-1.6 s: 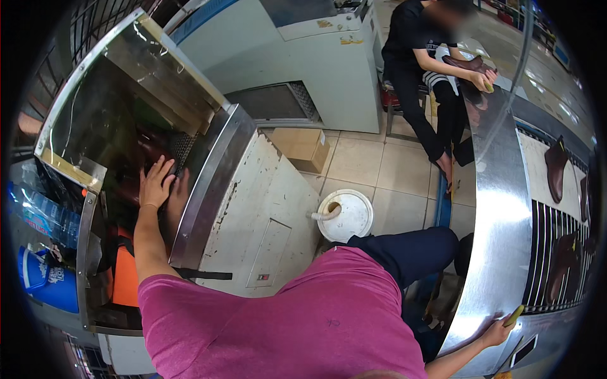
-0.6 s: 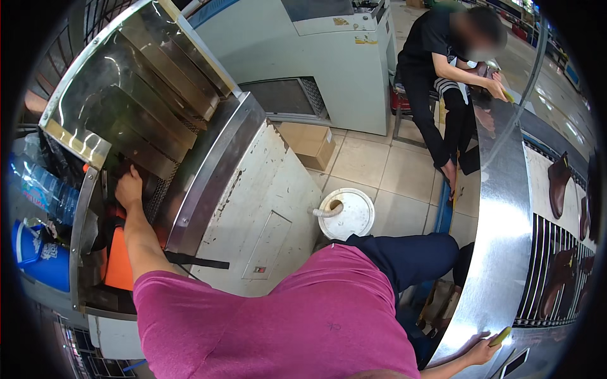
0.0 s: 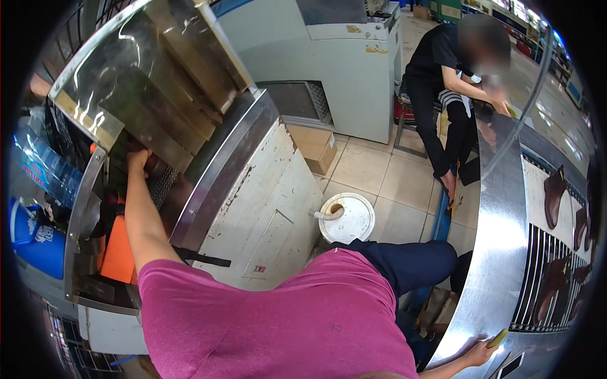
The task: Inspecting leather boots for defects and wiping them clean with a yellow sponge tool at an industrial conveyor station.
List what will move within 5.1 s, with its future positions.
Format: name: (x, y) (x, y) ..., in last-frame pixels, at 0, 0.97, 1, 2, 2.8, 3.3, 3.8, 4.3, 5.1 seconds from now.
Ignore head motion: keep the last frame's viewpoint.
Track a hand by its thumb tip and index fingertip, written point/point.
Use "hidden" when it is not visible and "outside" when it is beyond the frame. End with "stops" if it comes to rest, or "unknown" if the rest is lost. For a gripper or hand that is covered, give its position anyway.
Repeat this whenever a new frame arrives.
yellow sponge stick tool: (497, 339) (498, 323) (497, 325) (500, 341) (497, 341) (497, 342) (505, 353) (499, 355) (484, 317)
brown leather ankle boot: (551, 288) (551, 288) (551, 288) (551, 288) (548, 290) (540, 281) (478, 276) (469, 282) (462, 282)
left hand: (153, 151)/(142, 157) (347, 53)/(342, 38) (366, 58)/(362, 43) (427, 200)/(440, 184) (550, 290)/(547, 254) (539, 258)/(538, 263) (453, 261)/(460, 260) (430, 277)/(461, 267) (423, 271)/(453, 256)
right hand: (495, 338)/(498, 340) (489, 346)/(498, 341) (488, 338)/(494, 336) (498, 338)/(499, 343) (496, 339)/(498, 343) (495, 340)/(495, 344) (505, 344)/(496, 349) (500, 345)/(493, 350) (497, 312)/(495, 304)

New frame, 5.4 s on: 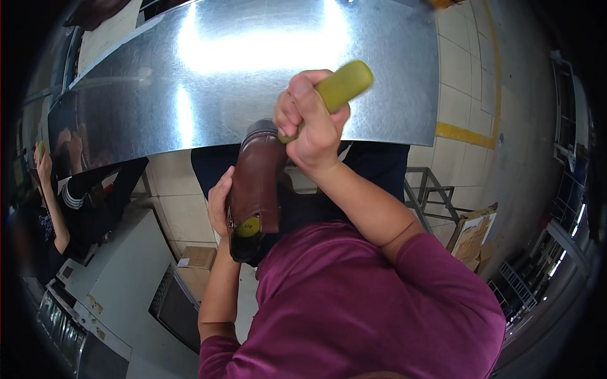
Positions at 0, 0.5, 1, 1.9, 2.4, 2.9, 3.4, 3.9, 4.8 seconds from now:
yellow sponge stick tool: (327, 98) (304, 80) (311, 101) (305, 77) (258, 74) (324, 90) (326, 88) (383, 84) (426, 79)
brown leather ankle boot: (256, 188) (259, 191) (246, 188) (261, 189) (261, 189) (268, 187) (260, 185) (243, 184) (249, 140)
left hand: (263, 199)/(223, 179) (245, 187)/(236, 177) (246, 188)/(237, 177) (264, 200)/(239, 189) (264, 200)/(239, 185) (268, 205)/(218, 170) (261, 206)/(221, 173) (229, 181)/(203, 162) (244, 127)/(222, 98)
right hand: (296, 77)/(292, 83) (292, 47)/(281, 70) (272, 100)/(271, 104) (306, 39)/(290, 55) (228, 79)/(235, 90) (324, 52)/(301, 76) (297, 67)/(288, 80) (378, 54)/(370, 60) (417, 57)/(414, 55)

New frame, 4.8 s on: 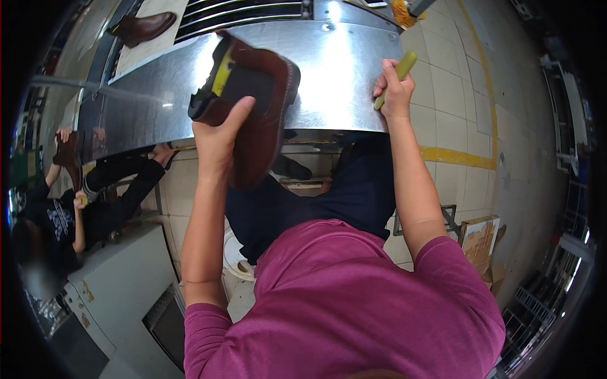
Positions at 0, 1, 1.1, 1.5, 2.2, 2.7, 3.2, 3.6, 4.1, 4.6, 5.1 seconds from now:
yellow sponge stick tool: (396, 80) (354, 59) (346, 56) (301, 45) (388, 63) (342, 19) (341, 24) (342, 45) (341, 45) (352, 34) (352, 28)
brown leather ankle boot: (251, 102) (286, 112) (285, 110) (275, 109) (283, 85) (274, 84) (287, 87) (320, 91) (317, 94) (310, 91) (324, 89)
left hand: (249, 105)/(236, 87) (284, 146)/(287, 105) (286, 148)/(287, 106) (291, 150)/(289, 112) (278, 101)/(283, 65) (292, 95)/(256, 88) (291, 71)/(275, 76) (327, 70)/(289, 57) (318, 71)/(287, 64) (301, 77)/(284, 72) (299, 67)/(294, 47)
right hand: (383, 61)/(384, 63) (337, 44)/(333, 45) (324, 47)/(322, 46) (277, 57)/(284, 52) (379, 43)/(379, 48) (331, 15)/(333, 20) (326, 14)/(327, 17) (334, 12)/(335, 18) (335, 12)/(336, 19) (342, 11)/(343, 14) (342, 12)/(343, 14)

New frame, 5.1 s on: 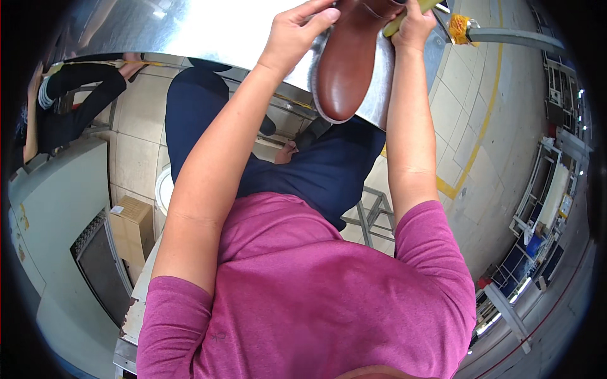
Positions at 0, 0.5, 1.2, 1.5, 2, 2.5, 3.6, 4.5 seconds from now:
yellow sponge stick tool: (408, 14) (439, 11) (413, 15) (412, 14) (440, 28) (412, 30) (417, 53) (383, 2)
brown leather ankle boot: (349, 54) (377, 46) (318, 23) (318, 19) (319, 23) (319, 18) (314, 17) (131, 118)
left hand: (336, 17)/outside (390, 58)/outside (314, 14)/(300, 7) (316, 15)/(300, 7) (318, 18)/(302, 8) (322, 17)/(304, 7) (309, 19)/(297, 8) (120, 131)/(118, 113)
right hand: outside (414, 8)/outside outside/(398, 4) outside/(400, 3) (446, 18)/(433, 4) (431, 41)/(405, 30) (393, 50)/(404, 47) (370, 1)/(383, 6)

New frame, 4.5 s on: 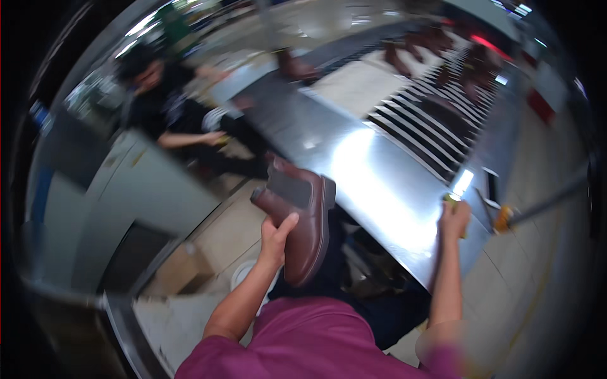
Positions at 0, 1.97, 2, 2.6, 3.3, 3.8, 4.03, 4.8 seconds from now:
yellow sponge stick tool: (452, 205) (429, 205) (431, 212) (450, 237) stops
brown leather ankle boot: (439, 116) (439, 116) (439, 116) (439, 116) (431, 108) (420, 132) (401, 155) (399, 198)
left hand: (294, 216)/(292, 204) (346, 195)/(347, 177) (362, 199)/(365, 181) (406, 188)/(405, 170) (410, 194)/(408, 175) (411, 177)/(404, 159) (399, 164)/(387, 146) (413, 186)/(385, 158)
right hand: (447, 201)/(454, 205) (437, 216)/(442, 208) (435, 222)/(441, 213) (455, 216)/(467, 205) (449, 136)/(460, 120) (449, 152)/(461, 148) (434, 208)/(445, 185) (386, 259)/(392, 248)

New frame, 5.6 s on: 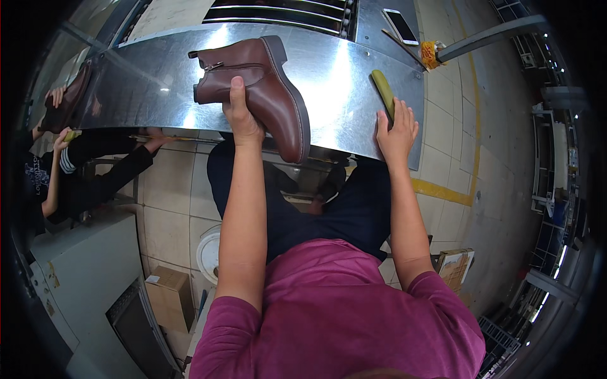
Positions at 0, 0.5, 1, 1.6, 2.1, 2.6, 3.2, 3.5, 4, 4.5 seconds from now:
yellow sponge stick tool: (384, 94) (384, 94) (380, 98) (369, 89) (365, 53) (329, 32) (335, 39) (327, 36) (324, 39) (330, 56)
brown leather ankle boot: (258, 91) (245, 98) (287, 118) (288, 109) (264, 100) (257, 88) (257, 81) stops
left hand: (237, 81)/(241, 69) (214, 93)/(219, 78) (247, 93)/(251, 89) (270, 103)/(268, 90) (277, 105)/(274, 93) (279, 110)/(272, 95) (283, 112)/(257, 94) (279, 113)/(261, 95) (281, 115)/(270, 97) (278, 113)/(271, 96)
right hand: (380, 114)/(396, 99) (383, 114)/(393, 100) (383, 115)/(394, 101) (370, 97)/(382, 87) (371, 29)/(352, 27) (334, 9)/(320, 23) (355, 17)/(336, 30) (327, 19)/(322, 30) (328, 29)/(320, 41) (342, 43)/(330, 57)

